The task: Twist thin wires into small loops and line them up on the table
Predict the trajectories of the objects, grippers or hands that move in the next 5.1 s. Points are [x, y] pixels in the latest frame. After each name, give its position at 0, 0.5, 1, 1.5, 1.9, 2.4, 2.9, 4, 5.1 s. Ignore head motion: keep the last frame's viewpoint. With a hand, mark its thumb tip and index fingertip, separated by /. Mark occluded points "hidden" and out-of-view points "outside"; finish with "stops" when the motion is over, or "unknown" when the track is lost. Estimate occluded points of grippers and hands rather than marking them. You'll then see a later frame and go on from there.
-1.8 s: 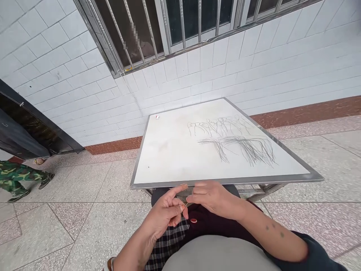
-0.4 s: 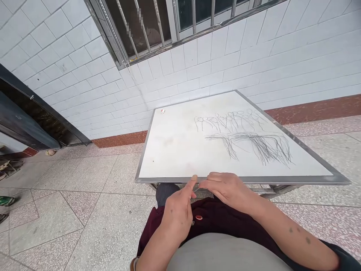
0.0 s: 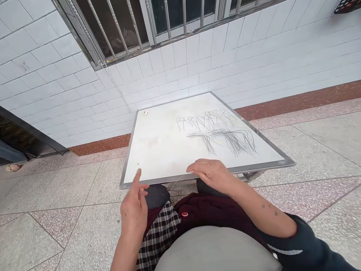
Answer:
thin dark wire: [169, 181] [175, 180] [174, 182] [176, 181] [175, 184] [166, 182] [172, 178] [176, 176] [175, 191]
left hand: [144, 188]/[142, 170] [168, 188]/[168, 168] [163, 189]/[163, 171] [170, 188]/[170, 167] [170, 189]/[171, 170] [146, 191]/[146, 174] [170, 183]/[166, 165] [169, 182]/[172, 165] [178, 186]/[174, 171]
right hand: [193, 170]/[187, 174] [185, 178]/[179, 180] [185, 176]/[181, 179] [185, 177]/[181, 181] [182, 182]/[179, 187] [189, 172]/[185, 175] [179, 176]/[173, 179] [182, 174]/[179, 176] [181, 184]/[175, 186]

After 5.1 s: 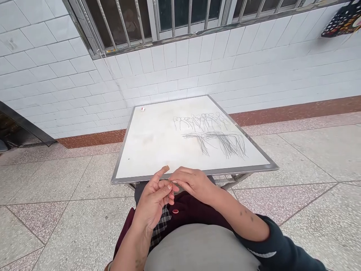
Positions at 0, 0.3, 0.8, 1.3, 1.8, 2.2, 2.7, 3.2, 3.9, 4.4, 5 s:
thin dark wire: [169, 188] [172, 188] [170, 180] [170, 164] [179, 165] [175, 171] [172, 169] [172, 170] [168, 170] stops
left hand: [173, 183]/[169, 168] [174, 186]/[171, 169] [166, 187]/[162, 170] [154, 173]/[144, 156] [167, 167]/[163, 153] [171, 167]/[170, 153] [171, 167]/[167, 151] [171, 166]/[165, 151] [162, 165]/[157, 150] [146, 160]/[139, 146] [161, 163]/[154, 147]
right hand: [175, 181]/[169, 183] [181, 180]/[172, 186] [185, 168]/[178, 171] [186, 161]/[180, 163] [186, 164]/[179, 166] [180, 173]/[176, 173] [178, 172]/[175, 174] [177, 172]/[174, 173] [175, 175]/[172, 179] [183, 182]/[181, 187] [172, 175]/[171, 177]

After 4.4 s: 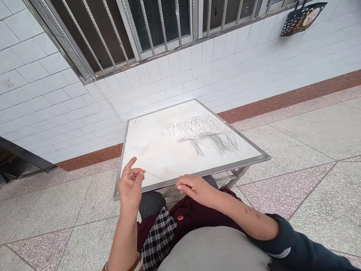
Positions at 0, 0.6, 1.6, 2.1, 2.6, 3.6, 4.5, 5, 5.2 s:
thin dark wire: [162, 179] [164, 177] [187, 139] hidden hidden hidden hidden hidden hidden
thin looped wire: hidden [169, 128] [169, 128] [168, 129] [161, 141] [150, 173] [160, 172] [162, 183] [162, 188]
left hand: [143, 170]/[135, 159] [157, 172]/[150, 157] [145, 174]/[142, 170] [145, 176]/[144, 172] [146, 175]/[144, 171] [149, 178]/[143, 172] [159, 186]/[153, 174] [154, 195]/[151, 177] [153, 199]/[151, 179]
right hand: [180, 187]/[180, 192] [170, 182]/[169, 183] [190, 140]/[189, 140] [166, 137]/[168, 135] [165, 146]/[166, 144] [165, 180]/[163, 185] [164, 178]/[164, 179] [174, 174]/[168, 176] [175, 175]/[171, 180]

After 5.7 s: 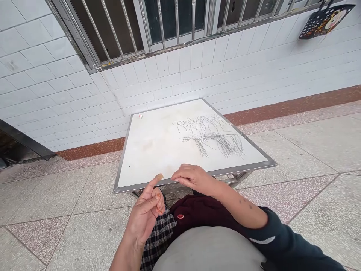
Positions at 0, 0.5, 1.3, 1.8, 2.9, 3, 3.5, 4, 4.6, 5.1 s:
thin looped wire: [168, 185] [176, 181] [174, 170] [173, 169] [177, 167] [177, 167] [176, 167] [176, 168] [177, 171] [174, 177]
left hand: [160, 193]/[161, 176] [143, 182]/[143, 171] [171, 170]/[167, 159] [172, 168]/[169, 157] [176, 171]/[174, 160] [175, 171]/[173, 160] [175, 171]/[173, 161] [175, 170]/[171, 159] [176, 172]/[173, 160] [173, 181]/[173, 168]
right hand: [177, 180]/[172, 181] [185, 173]/[181, 174] [180, 171]/[176, 172] [181, 170]/[176, 172] [184, 168]/[179, 168] [183, 168]/[178, 168] [181, 167]/[178, 169] [180, 168]/[176, 169] [180, 168]/[176, 172] [181, 170]/[176, 175]

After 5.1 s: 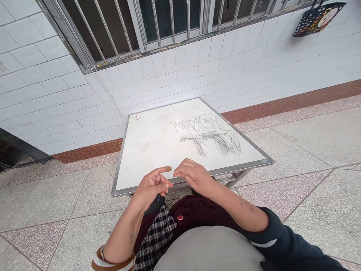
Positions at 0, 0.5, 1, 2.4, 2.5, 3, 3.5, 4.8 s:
thin looped wire: [172, 179] [171, 181] [170, 181] [175, 164] [176, 164] [178, 162] [185, 152] [194, 143]
left hand: [172, 183]/[171, 170] [166, 193]/[170, 178] [160, 193]/[163, 177] [193, 191]/[195, 185] [193, 192]/[197, 189] [198, 194]/[205, 196] [209, 208]/[215, 214] [209, 201]/[215, 209]
right hand: [180, 172]/[175, 177] [181, 172]/[176, 177] [181, 171]/[177, 175] [184, 165]/[182, 165] [184, 164]/[182, 164] [187, 161]/[185, 163] [195, 153]/[191, 154] [202, 142]/[196, 143]

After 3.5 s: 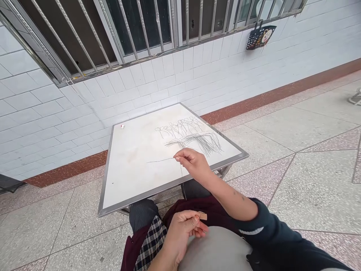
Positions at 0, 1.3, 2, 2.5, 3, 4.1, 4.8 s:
thin looped wire: [169, 159] [178, 148] [177, 142] hidden hidden hidden hidden
thin looped wire: [159, 132] [159, 132] [159, 132] [159, 132] [153, 139] [161, 169] [157, 170]
left hand: [198, 211]/[204, 216] [197, 205]/[205, 211] [185, 192]/[190, 196] [176, 188]/[181, 191] [170, 186]/[174, 187] [162, 174]/[154, 165] [156, 179]/[151, 169]
right hand: [178, 158]/[175, 161] [186, 146]/[181, 148] [180, 141]/[178, 143] [164, 137]/[165, 136] [158, 143]/[160, 141] [161, 167]/[160, 169] [164, 173]/[164, 175]

